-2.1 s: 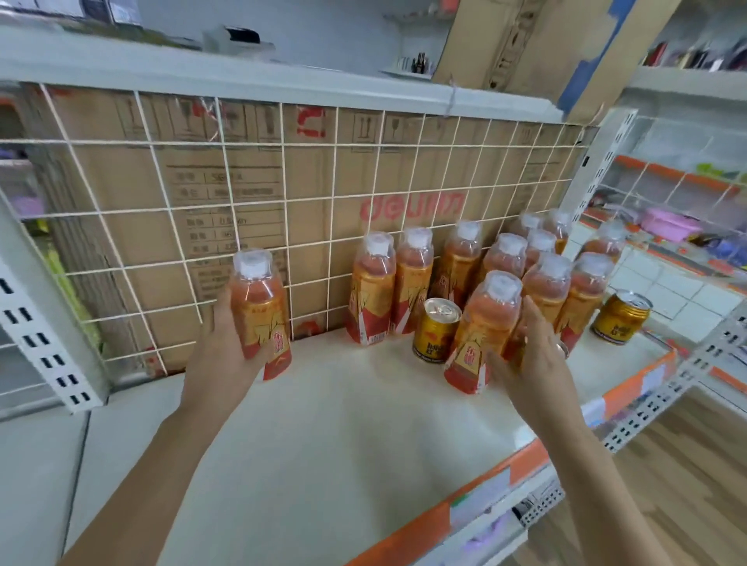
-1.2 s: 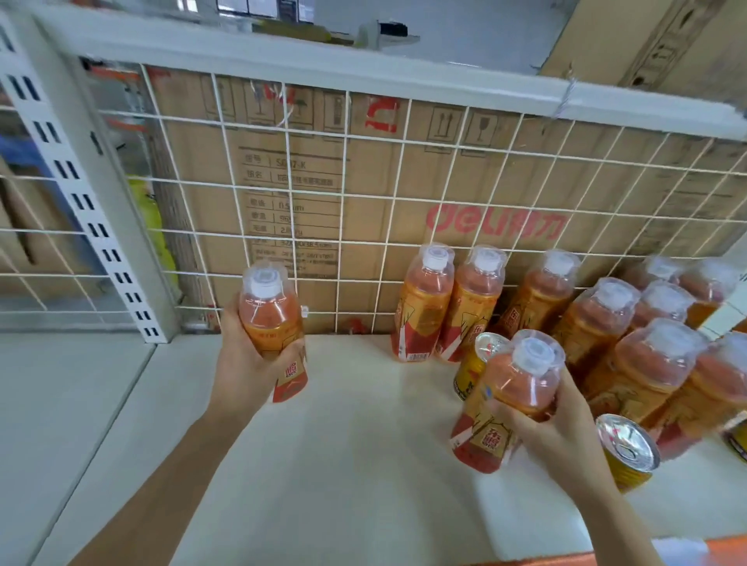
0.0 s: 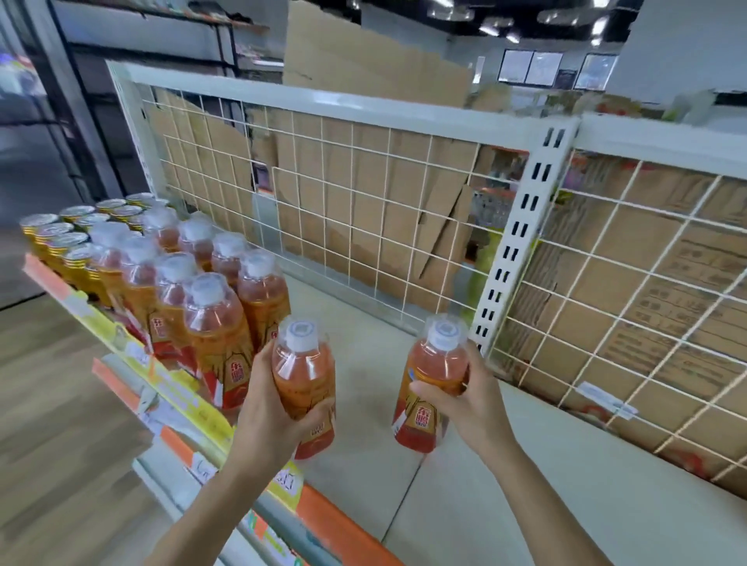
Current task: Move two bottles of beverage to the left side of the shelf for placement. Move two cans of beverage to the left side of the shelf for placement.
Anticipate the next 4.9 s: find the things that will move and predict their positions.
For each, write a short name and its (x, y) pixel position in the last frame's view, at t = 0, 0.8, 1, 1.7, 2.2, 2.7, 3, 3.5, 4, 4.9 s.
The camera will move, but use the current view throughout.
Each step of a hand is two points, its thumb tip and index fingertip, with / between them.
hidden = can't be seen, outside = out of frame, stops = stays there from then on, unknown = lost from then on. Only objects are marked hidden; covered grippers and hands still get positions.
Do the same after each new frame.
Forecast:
orange drink bottle: (305, 385) (264, 362) (260, 361) (255, 366) stops
orange drink bottle: (431, 383) (305, 327) (299, 326) (305, 334) stops
left hand: (331, 405)/(290, 339) (287, 382)/(232, 315) (284, 382)/(221, 310) (295, 434)/(304, 386) outside/(474, 517) outside outside outside outside outside
right hand: (406, 389)/(433, 338) (277, 325)/(299, 287) (281, 321)/(298, 294) (453, 459)/(479, 397) outside unknown

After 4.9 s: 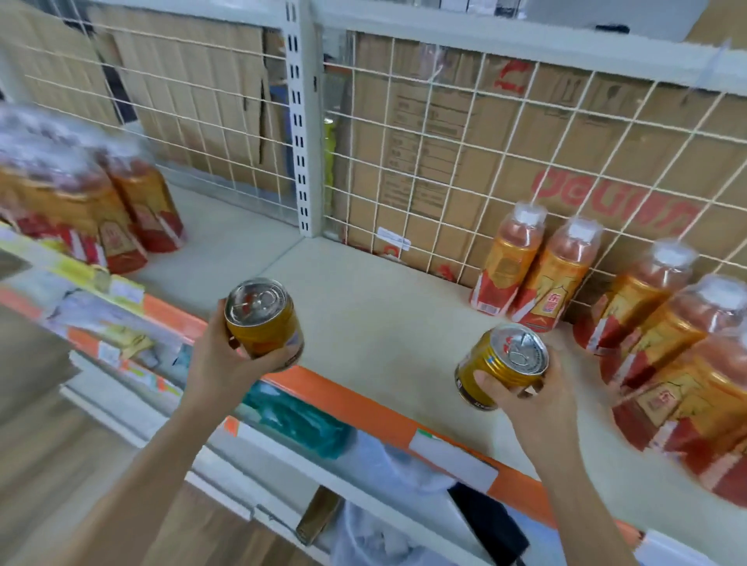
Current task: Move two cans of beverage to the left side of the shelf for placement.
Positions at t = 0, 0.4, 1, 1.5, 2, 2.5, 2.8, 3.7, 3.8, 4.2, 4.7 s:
gold drink can: (264, 322) (23, 337) outside outside outside outside outside (35, 103) (47, 117) (61, 135) (58, 138)
gold drink can: (501, 366) (311, 321) (41, 290) outside outside outside outside (69, 117) (76, 128) (64, 135) (55, 134)
left hand: (308, 353)/(268, 308) (87, 364)/(35, 316) outside outside outside outside outside (34, 110)/(43, 88) (42, 123)/(59, 103) (47, 141)/(73, 128) (52, 126)/(72, 130)
right hand: (473, 377)/(511, 336) (287, 344)/(312, 295) (13, 320)/(34, 269) outside outside outside outside (56, 115)/(90, 114) (62, 128)/(95, 126) (48, 135)/(81, 135) (49, 115)/(78, 136)

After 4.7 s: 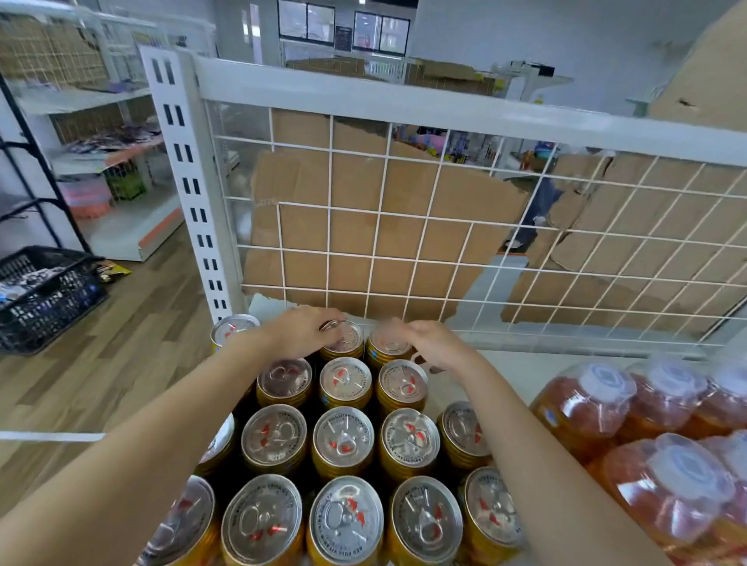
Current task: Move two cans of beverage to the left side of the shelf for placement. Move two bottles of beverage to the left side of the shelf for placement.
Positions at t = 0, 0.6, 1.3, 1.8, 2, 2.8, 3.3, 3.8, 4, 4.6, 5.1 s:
left hand: (345, 327)/(345, 318) (325, 483)/(329, 410) outside outside outside outside outside outside outside outside outside
right hand: (388, 319)/(394, 329) (495, 487)/(495, 423) outside unknown

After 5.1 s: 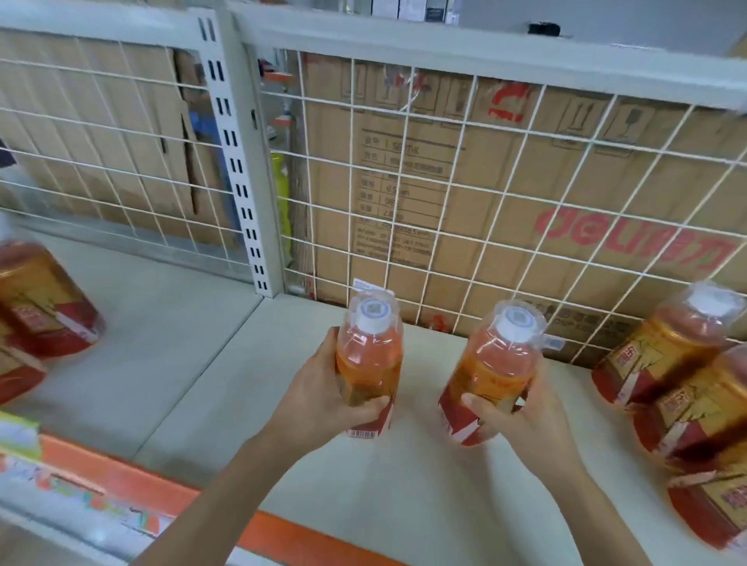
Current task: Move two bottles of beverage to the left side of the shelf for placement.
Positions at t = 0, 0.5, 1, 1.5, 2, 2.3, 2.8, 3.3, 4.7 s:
orange drink bottle: (369, 363) (190, 374) (61, 356) (19, 342) (1, 338) stops
orange drink bottle: (491, 373) (414, 375) (227, 330) (92, 296) (86, 289) (92, 313) stops
orange drink bottle: (714, 502) (714, 502) (714, 502) (714, 502) (714, 502) (714, 502) (714, 502) (714, 502) outside
left hand: (396, 402)/(367, 334) (210, 406)/(183, 347) (89, 379)/(51, 330) (44, 378)/outside (29, 372)/outside outside (124, 502)/(146, 433) (340, 524)/(346, 453) outside
right hand: (460, 396)/(503, 341) (375, 398)/(422, 344) (188, 358)/(224, 304) (23, 325)/(105, 281) (63, 329)/(95, 276) (124, 371)/(152, 308) (429, 543)/(449, 464) outside outside

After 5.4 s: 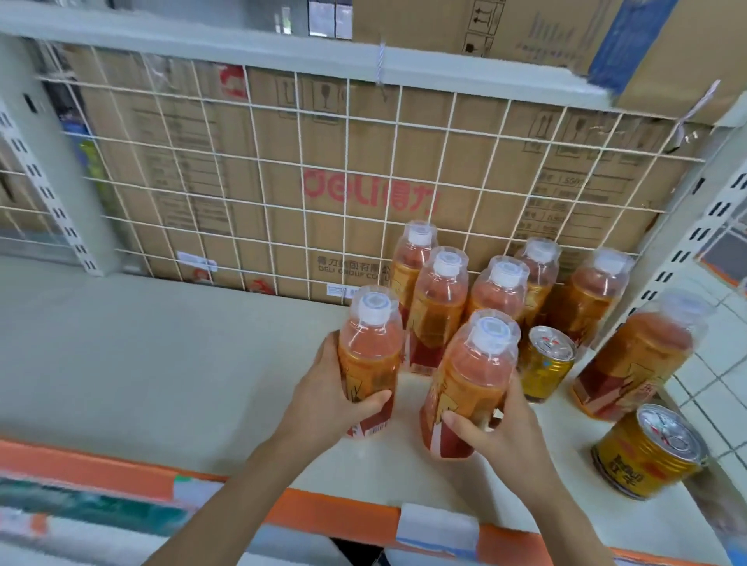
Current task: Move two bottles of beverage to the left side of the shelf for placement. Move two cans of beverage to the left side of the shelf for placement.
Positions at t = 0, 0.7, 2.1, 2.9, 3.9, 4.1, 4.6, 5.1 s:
orange drink bottle: (370, 361) (108, 342) outside outside stops
orange drink bottle: (469, 385) (264, 337) outside outside stops
left hand: (392, 389)/(354, 330) (133, 364)/(93, 313) outside outside (192, 434)/(203, 379) (256, 392)/(266, 348) (442, 396)/(467, 357) (577, 388)/(599, 333)
right hand: (433, 416)/(479, 349) (236, 367)/(264, 314) outside (10, 336)/(34, 285) (474, 524)/(502, 467) (520, 514)/(553, 465) (615, 496)/(660, 461) (626, 437)/(704, 396)

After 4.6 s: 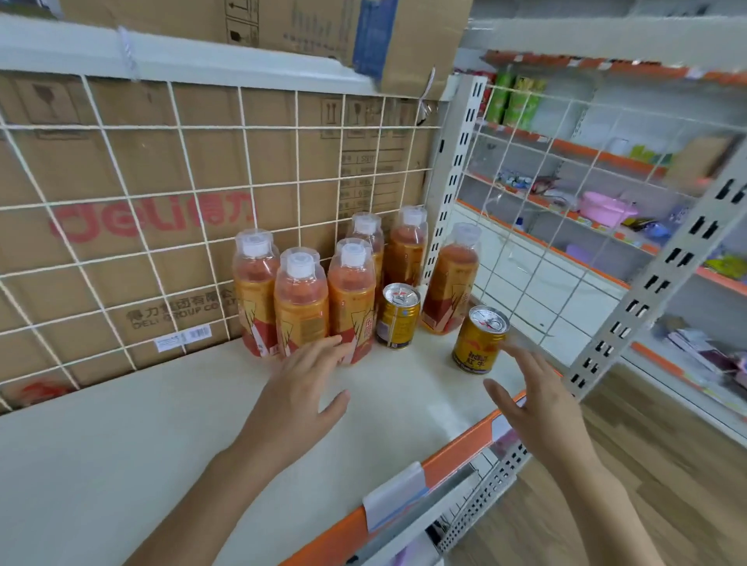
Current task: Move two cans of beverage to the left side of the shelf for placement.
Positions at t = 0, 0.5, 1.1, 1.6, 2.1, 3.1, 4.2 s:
gold drink can: (397, 315) (397, 315) (401, 344) (358, 400) outside hidden hidden
gold drink can: (480, 340) (478, 338) (477, 343) (477, 357) (398, 423) hidden hidden
left hand: (353, 387)/(353, 341) (431, 321)/(428, 274) (435, 344)/(420, 300) (406, 407)/(380, 370) outside unknown
right hand: (485, 381)/(496, 343) (469, 337)/(493, 288) (466, 354)/(481, 314) (467, 375)/(479, 330) (388, 461)/(392, 387) unknown

